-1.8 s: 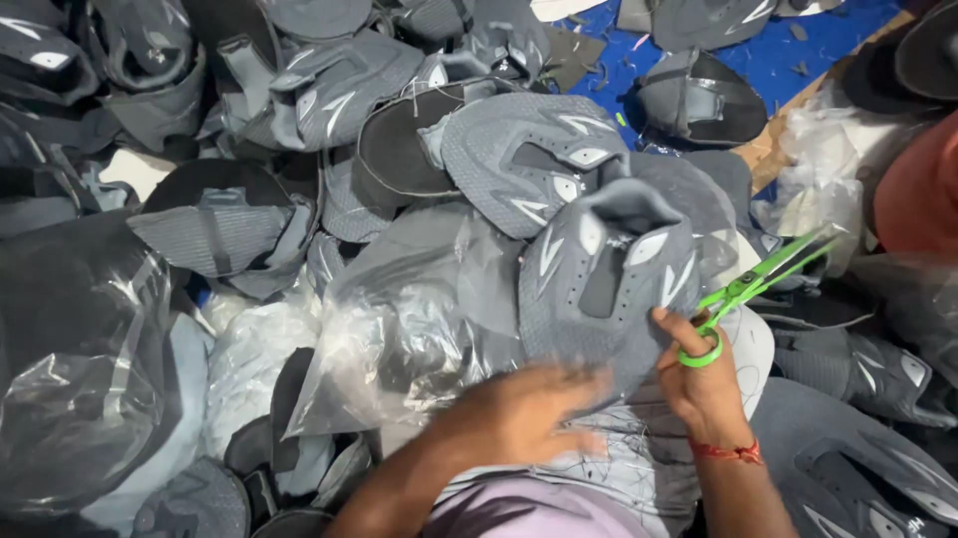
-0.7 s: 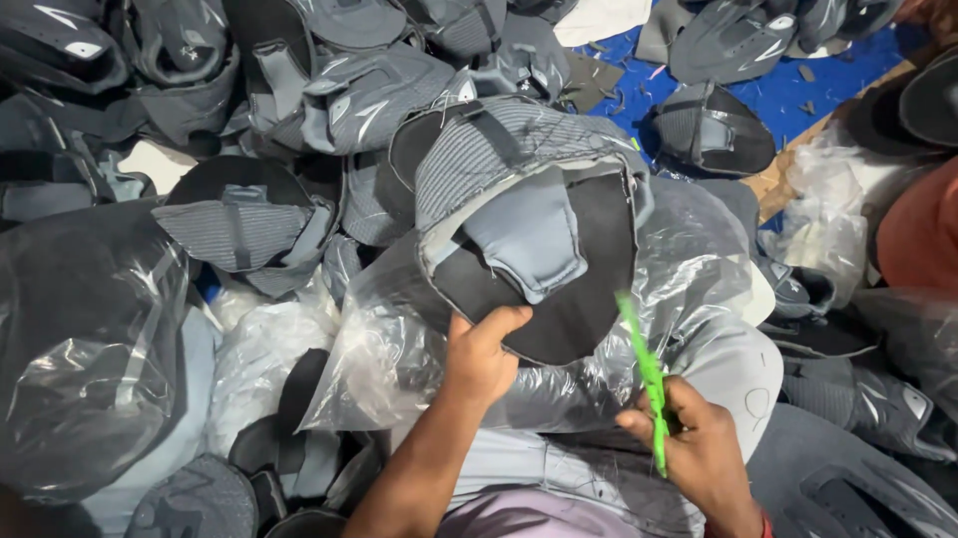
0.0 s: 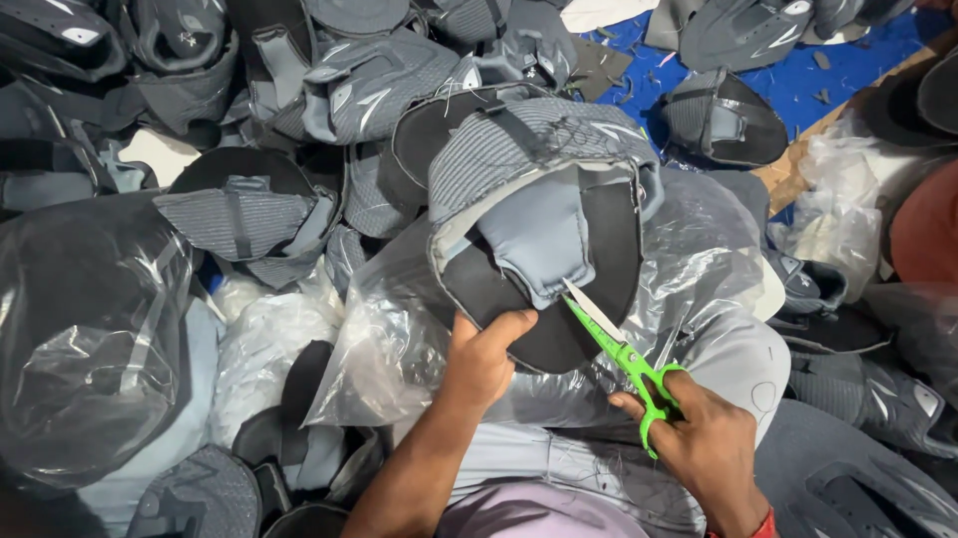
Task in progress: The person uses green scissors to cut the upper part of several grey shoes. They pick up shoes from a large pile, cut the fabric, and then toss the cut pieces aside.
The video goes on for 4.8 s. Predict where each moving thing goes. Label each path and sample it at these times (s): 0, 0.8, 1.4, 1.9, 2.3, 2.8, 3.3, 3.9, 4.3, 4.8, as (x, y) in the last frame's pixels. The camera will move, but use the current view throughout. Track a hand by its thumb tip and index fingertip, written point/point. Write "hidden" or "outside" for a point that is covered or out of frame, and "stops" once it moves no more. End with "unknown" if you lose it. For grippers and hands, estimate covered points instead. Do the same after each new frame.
green scissors: (629, 359) (620, 366) (619, 369) (616, 352) (618, 356) (721, 326) (734, 317) (683, 329) (687, 337) (719, 315)
grey shoe upper: (539, 236) (547, 243) (561, 243) (591, 274) (586, 271) (558, 254) (581, 267) (592, 279) (593, 279) (597, 271)
left hand: (532, 321)/(525, 291) (520, 321)/(523, 290) (527, 325)/(534, 296) (567, 348)/(579, 321) (561, 347)/(571, 315) (520, 326)/(521, 288) (541, 313)/(547, 292) (586, 334)/(574, 290) (591, 331)/(578, 292) (585, 324)/(578, 294)
right hand: (616, 402)/(666, 405) (616, 409)/(666, 407) (603, 422)/(661, 410) (595, 402)/(658, 400) (606, 400)/(652, 403) (671, 382)/(688, 378) (648, 353)/(677, 338) (626, 327)/(648, 328) (622, 332)/(650, 332) (635, 346)/(662, 341)

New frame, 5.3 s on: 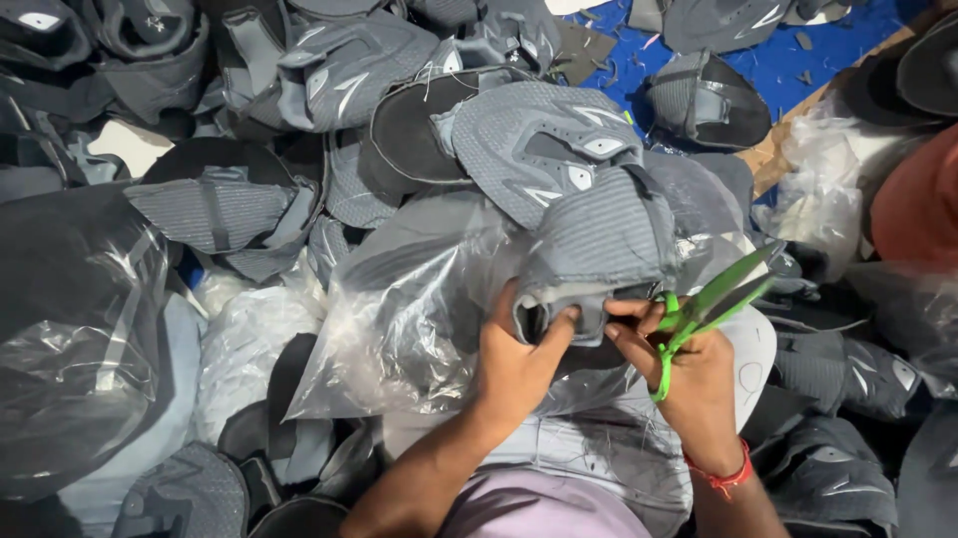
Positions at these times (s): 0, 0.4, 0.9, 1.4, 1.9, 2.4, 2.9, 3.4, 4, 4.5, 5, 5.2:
green scissors: (692, 314) (687, 314) (646, 332) (653, 342) (649, 338) (645, 353) (656, 352) (665, 352) (658, 358) (654, 359) (669, 358) (835, 437)
grey shoe upper: (596, 266) (594, 266) (543, 247) (544, 248) (557, 258) (543, 250) (549, 257) (554, 260) (566, 272) (564, 279) (550, 276) (544, 260)
left hand: (570, 310)/(552, 282) (564, 309)/(547, 282) (528, 289)/(516, 262) (525, 290)/(514, 260) (541, 300)/(534, 269) (526, 293)/(511, 264) (532, 300)/(519, 270) (533, 300)/(522, 267) (542, 309)/(532, 277) (539, 309)/(530, 271) (522, 293)/(518, 267) (515, 281)/(521, 259)
right hand: (614, 337)/(642, 352) (630, 346)/(654, 340) (654, 366)/(703, 368) (667, 372)/(714, 373) (647, 371)/(700, 375) (637, 393)/(702, 390) (653, 396)/(722, 389) (666, 395)/(730, 383) (676, 381)/(732, 371) (663, 392)/(717, 373) (665, 393)/(714, 387) (751, 398)/(755, 407)

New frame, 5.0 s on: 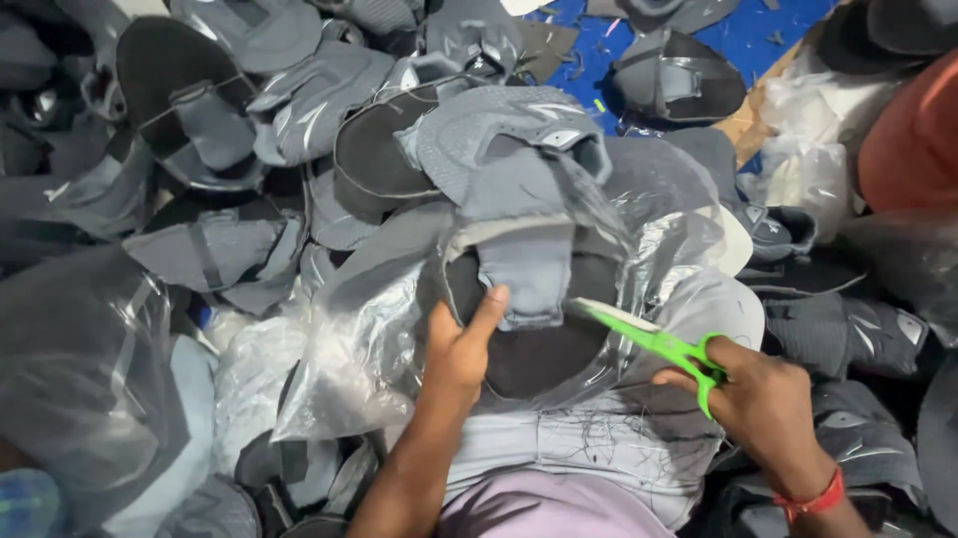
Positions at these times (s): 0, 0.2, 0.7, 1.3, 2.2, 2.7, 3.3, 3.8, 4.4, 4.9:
green scissors: (663, 344) (828, 404) (764, 308) (722, 291) (660, 298) (575, 302) (561, 334) (553, 340) (659, 257) (632, 262)
grey shoe upper: (531, 276) (522, 261) (546, 285) (494, 378) (428, 349) (448, 359) (385, 346) (373, 354) (532, 295) (548, 247)
left hand: (505, 296)/(500, 271) (496, 286)/(503, 263) (484, 284)/(492, 260) (455, 272)/(499, 267) (386, 254)/(420, 246) (391, 256)/(431, 244) (378, 323)/(407, 308) (385, 249)/(428, 229) (415, 232)/(455, 213) (515, 257)/(481, 219)
right hand: (662, 379)/(712, 367) (738, 374)/(748, 382) (696, 344)/(717, 325) (611, 328)/(645, 317) (626, 310)/(640, 297) (577, 322)/(600, 319) (528, 397)/(567, 334) (534, 394)/(580, 387) (584, 304)/(586, 285) (631, 285)/(607, 308)

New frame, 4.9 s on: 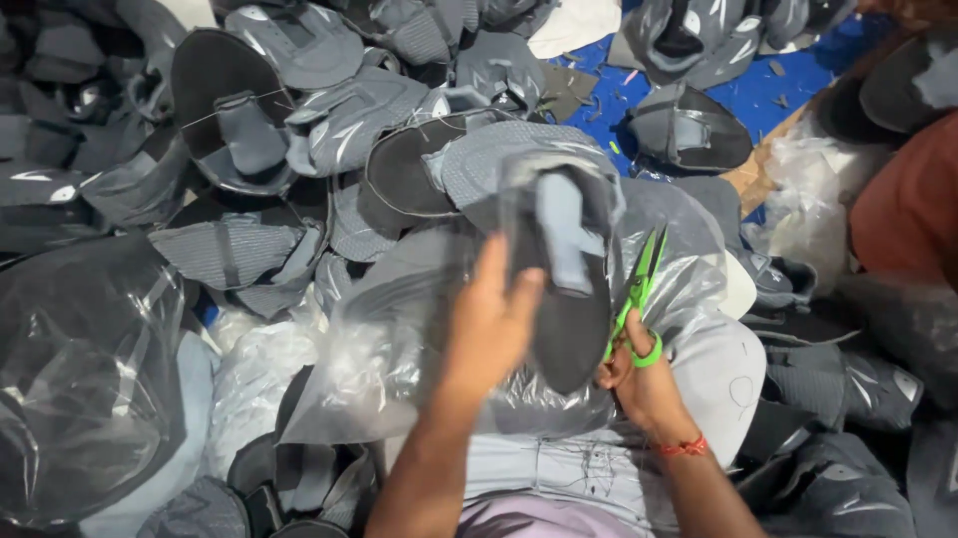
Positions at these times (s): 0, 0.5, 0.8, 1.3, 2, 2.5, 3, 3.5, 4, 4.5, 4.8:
green scissors: (639, 291) (636, 295) (643, 295) (634, 291) (518, 274) (476, 318) (429, 277) (456, 289) (443, 259) (596, 261) (564, 312)
grey shoe upper: (561, 269) outside outside hidden hidden hidden hidden hidden hidden hidden hidden
grey shoe upper: (509, 157) (509, 157) (547, 175) (327, 10) (539, 66) (416, 132) (418, 136) (332, 110) (341, 106) (316, 122) (508, 228)
grey shoe upper with black lining: (415, 169) (415, 169) (415, 169) (448, 176) (429, 202) (409, 229) stops
left hand: (532, 275)/(501, 236) (567, 281)/(596, 195) (514, 220)/(517, 176) (320, 17)/(323, 11) (471, 101)/outside (415, 129)/(401, 126) (426, 130)/(411, 110) (291, 87)/(273, 16) (296, 112)/(271, 17) (231, 113)/(229, 71) (463, 236)/(465, 170)
right hand: (637, 314)/(611, 334) (631, 315)/(608, 340) (631, 319)/(610, 340) (615, 332)/(599, 348) (499, 333)/(554, 312) (484, 384)/(536, 357) (421, 300)/(457, 336) (447, 343)/(506, 340) (427, 312)/(477, 312) (551, 337)/(558, 337) (589, 312)/(581, 317)

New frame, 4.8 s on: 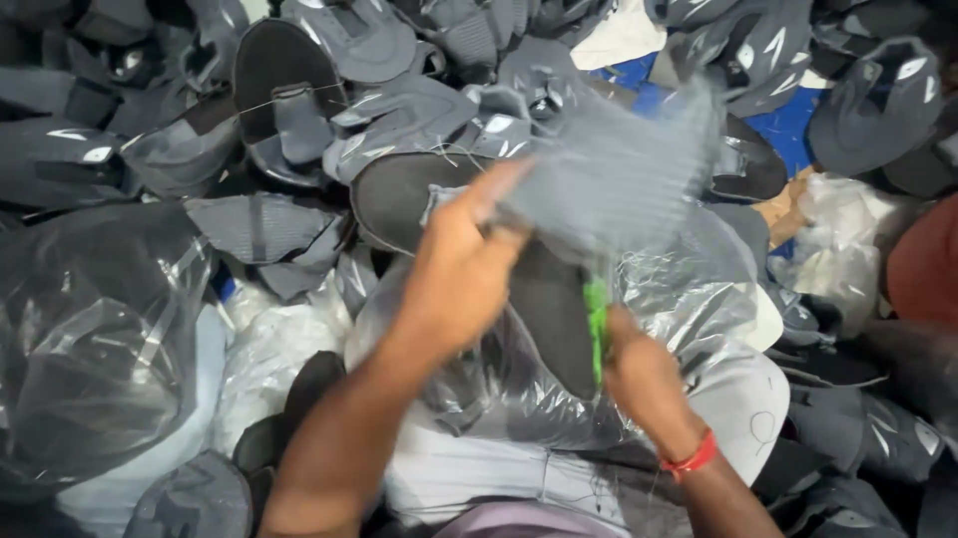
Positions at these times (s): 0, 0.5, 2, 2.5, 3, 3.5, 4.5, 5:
green scissors: (597, 317) (738, 304) (659, 343) (650, 342) (627, 356) (618, 365) (794, 292) (860, 310)
grey shoe upper: (599, 217) (598, 234) (548, 243) (541, 246) (534, 243) (525, 249) (626, 308) (664, 284)
left hand: (521, 227)/(532, 162) (563, 289)/(551, 188) (527, 298)/(524, 266) (543, 317)/(535, 277) (550, 319)/(540, 280) (560, 332)/(553, 296) (553, 334)/(559, 305) (587, 317)/(545, 253)
right hand: (623, 319)/(614, 324) (678, 366)/(658, 324) (651, 377)/(698, 388) (640, 380)/(689, 401) (603, 405)/(663, 403) (591, 410)/(647, 413) (715, 358)/(687, 294) (724, 349)/(728, 277)

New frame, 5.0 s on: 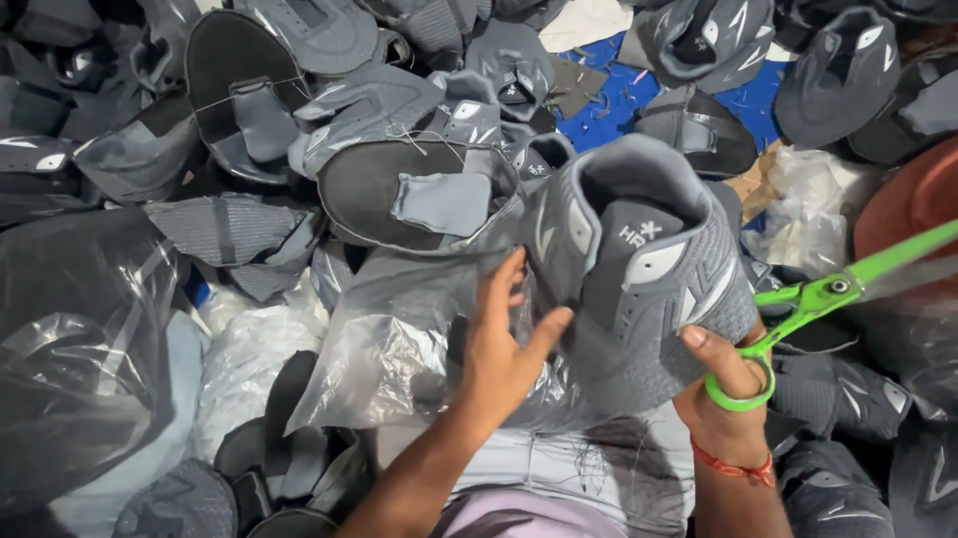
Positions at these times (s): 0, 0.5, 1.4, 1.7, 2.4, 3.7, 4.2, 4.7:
green scissors: (823, 293) (777, 279) (625, 342) (617, 347) (628, 342) (723, 328) (618, 350) (615, 352)
grey shoe upper: (636, 276) (626, 329) (543, 332) (542, 333) (557, 332) (559, 262) (517, 231) (514, 224)
left hand: (562, 314)/(517, 251) (530, 294)/(519, 255) (511, 291)/(517, 267) (516, 291)/(527, 272) (523, 295)/(525, 267) (521, 338)/(518, 296) (505, 323)/(497, 285) (518, 326)/(509, 291)
right hand: (696, 338)/(697, 266) (693, 335)/(683, 272) (609, 394)/(665, 375) (603, 400)/(657, 385) (654, 390)/(668, 376) (657, 352)/(664, 338) (610, 400)/(649, 398) (601, 404)/(631, 406)

